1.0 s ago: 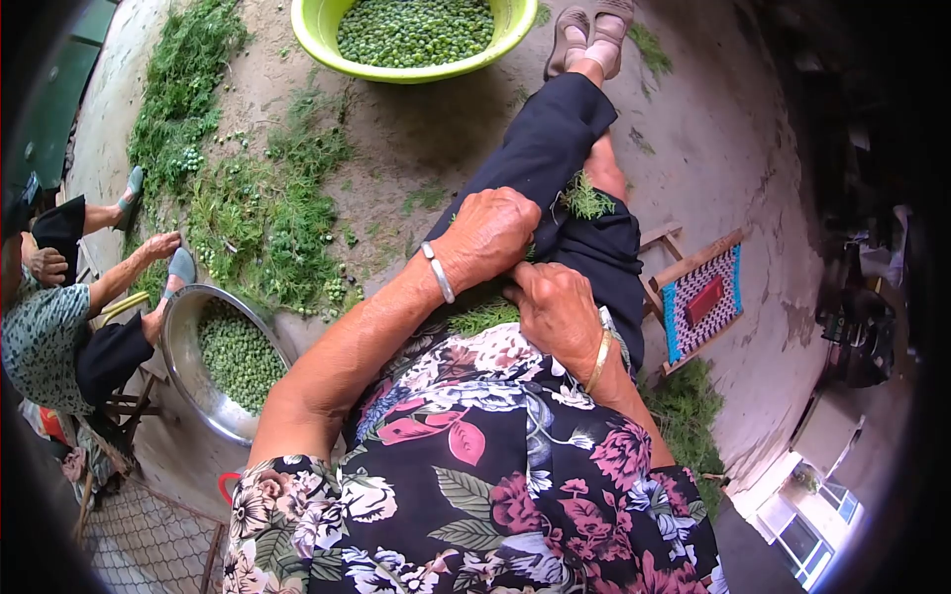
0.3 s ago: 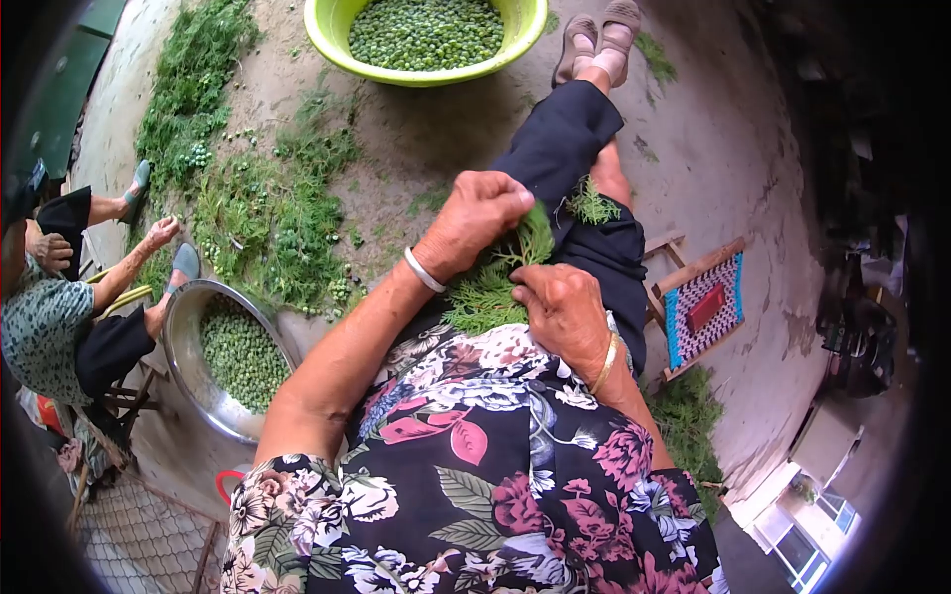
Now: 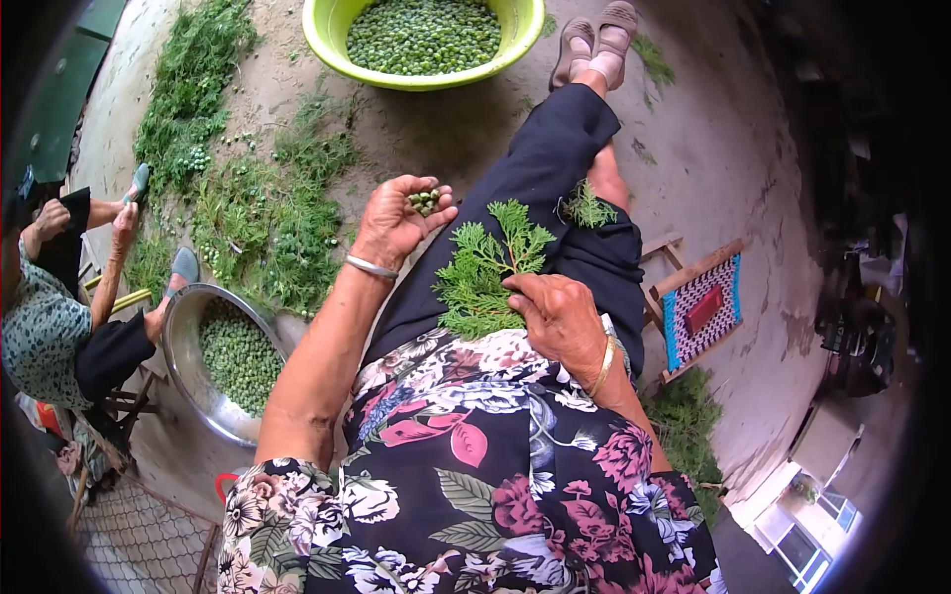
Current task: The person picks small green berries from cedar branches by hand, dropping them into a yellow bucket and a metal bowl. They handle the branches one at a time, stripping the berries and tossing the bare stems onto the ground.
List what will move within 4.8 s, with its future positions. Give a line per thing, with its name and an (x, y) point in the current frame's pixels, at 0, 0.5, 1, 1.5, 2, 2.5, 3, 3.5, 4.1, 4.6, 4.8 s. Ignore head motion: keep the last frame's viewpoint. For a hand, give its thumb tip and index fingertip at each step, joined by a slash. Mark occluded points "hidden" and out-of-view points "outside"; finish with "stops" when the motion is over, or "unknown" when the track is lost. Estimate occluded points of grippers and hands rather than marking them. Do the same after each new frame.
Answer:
large bushy cedar branch: (490, 270) (497, 272) (549, 171) (422, 183) hidden hidden hidden hidden hidden hidden hidden
small cedar sprig with berries: hidden hidden hidden hidden hidden hidden (286, 248) (384, 251) (423, 196) (473, 197) (468, 201)
left hand: (425, 170)/(433, 172) (365, 39)/(369, 9) (493, 267)/(492, 265) (402, 256)/(399, 279) outside (327, 241)/(307, 226) (284, 231)/(284, 224) (348, 209)/(368, 177) (435, 217)/(421, 247) (424, 226)/(404, 222) (461, 250)/(436, 224)
right hand: (516, 298)/(514, 285) (528, 298)/(528, 257) (607, 182)/(535, 168) (500, 232)/(480, 232) (507, 225)/(488, 233) (484, 224)/(475, 232) (485, 228)/(476, 235) (451, 224)/(440, 220) (427, 254)/(447, 218) (483, 203)/(482, 210) (492, 198)/(486, 208)

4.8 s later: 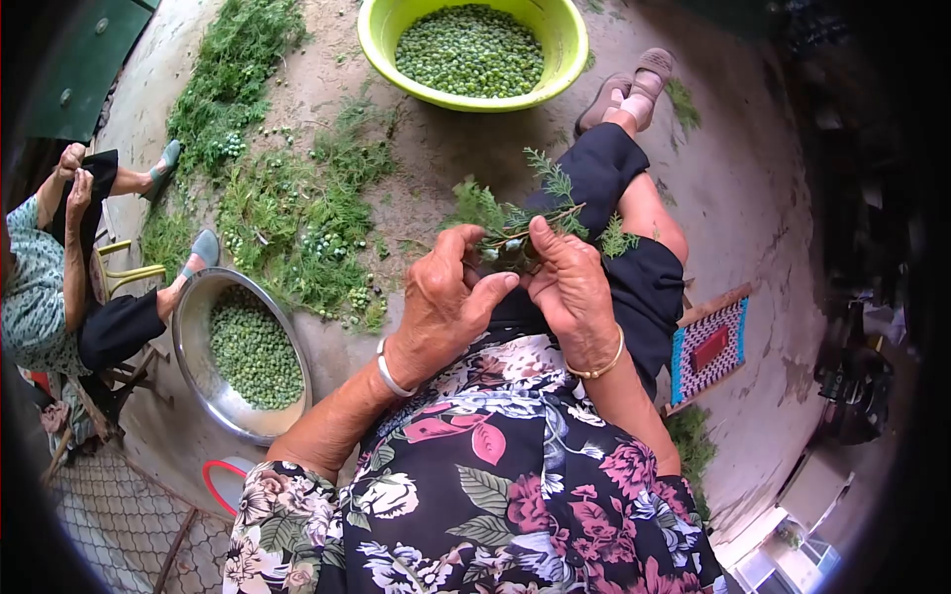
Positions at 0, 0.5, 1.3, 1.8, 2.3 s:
small cedar sprig with berries: (516, 223) (490, 240) (503, 264) (498, 275) (488, 272)
left hand: (505, 266)/(485, 240) (469, 253)/(461, 240) (397, 200)/(433, 223) (487, 277)/(479, 278) (420, 218)/(419, 207)
right hand: (538, 222)/(530, 231) (533, 264)/(551, 244) (534, 284)/(530, 298) (522, 295)/(532, 299) (517, 289)/(526, 302)

